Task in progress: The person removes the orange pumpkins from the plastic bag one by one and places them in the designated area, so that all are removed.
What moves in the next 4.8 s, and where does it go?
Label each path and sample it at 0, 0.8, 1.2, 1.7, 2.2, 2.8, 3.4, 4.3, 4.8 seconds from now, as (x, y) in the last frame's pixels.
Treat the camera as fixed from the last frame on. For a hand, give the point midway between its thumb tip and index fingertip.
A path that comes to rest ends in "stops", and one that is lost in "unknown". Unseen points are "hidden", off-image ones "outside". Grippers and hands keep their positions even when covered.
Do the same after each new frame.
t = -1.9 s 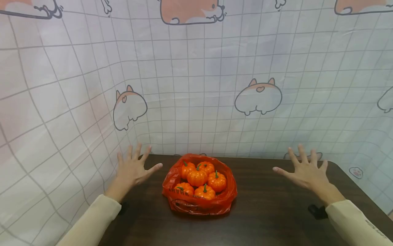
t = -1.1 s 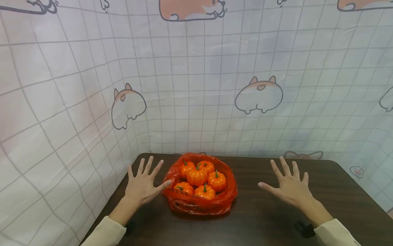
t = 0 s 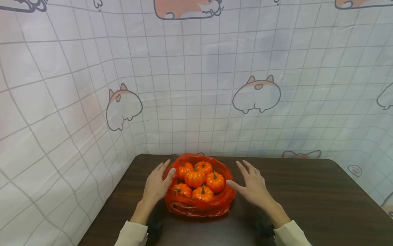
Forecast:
small orange pumpkin: (195, 178) (195, 178) (195, 178) (195, 178) (195, 178) (195, 177) (199, 176) (221, 167) (235, 163)
left hand: (173, 163) (171, 166) (171, 170) (170, 172) stops
right hand: (230, 169) (215, 162) (208, 162) (200, 168) (198, 170) (197, 171) (200, 170) (220, 165) (234, 160)

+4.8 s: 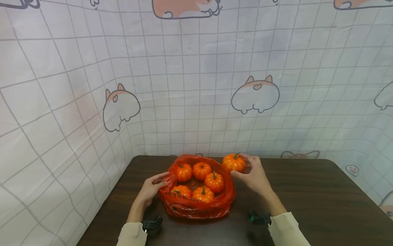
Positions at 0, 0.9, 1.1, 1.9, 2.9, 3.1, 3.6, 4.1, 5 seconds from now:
small orange pumpkin: (234, 164) (249, 166) (250, 169) (247, 174) (246, 171) stops
right hand: (233, 161) (247, 163) (247, 166) (246, 171) (244, 168) (244, 168) (244, 168) (245, 168) (241, 158)

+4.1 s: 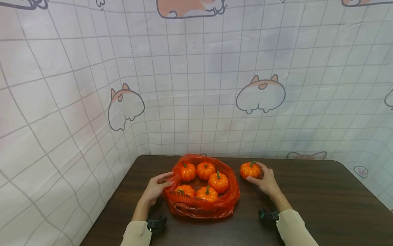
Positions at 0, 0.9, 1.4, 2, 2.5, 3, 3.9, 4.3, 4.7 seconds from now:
right hand: (249, 168) (246, 158) (225, 168) (222, 172) (220, 175) (219, 176) (219, 178) (220, 176) (220, 174)

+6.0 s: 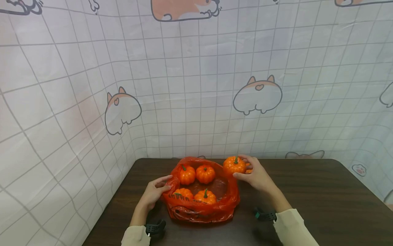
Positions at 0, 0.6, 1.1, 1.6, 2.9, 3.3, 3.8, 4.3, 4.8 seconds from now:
small orange pumpkin: (235, 167) (251, 159) (261, 160) (268, 162) (271, 172) stops
right hand: (234, 163) (250, 156) (259, 155) (266, 158) (269, 168) stops

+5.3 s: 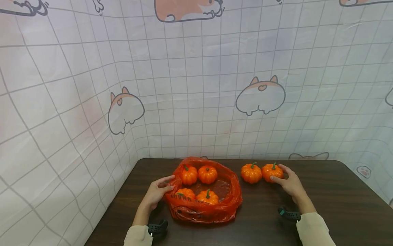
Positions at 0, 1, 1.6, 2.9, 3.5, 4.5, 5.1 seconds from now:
small orange pumpkin: (208, 198) (208, 198) (208, 198) (208, 201) (208, 201) (212, 195) (218, 187)
right hand: (271, 168) (244, 156) (216, 178) (209, 195) (209, 196) (213, 188) (220, 181)

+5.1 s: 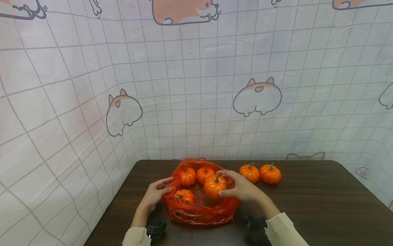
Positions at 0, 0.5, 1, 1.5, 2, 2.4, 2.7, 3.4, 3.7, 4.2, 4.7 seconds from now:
small orange pumpkin: (215, 187) (223, 180) (231, 174) (241, 167) (253, 163) (266, 160) (272, 160) (282, 162) (287, 163) (291, 168) (293, 172)
right hand: (217, 180) (224, 173) (232, 168) (243, 163) (253, 158) (265, 155) (271, 155) (282, 158) (286, 159) (290, 163) (291, 167)

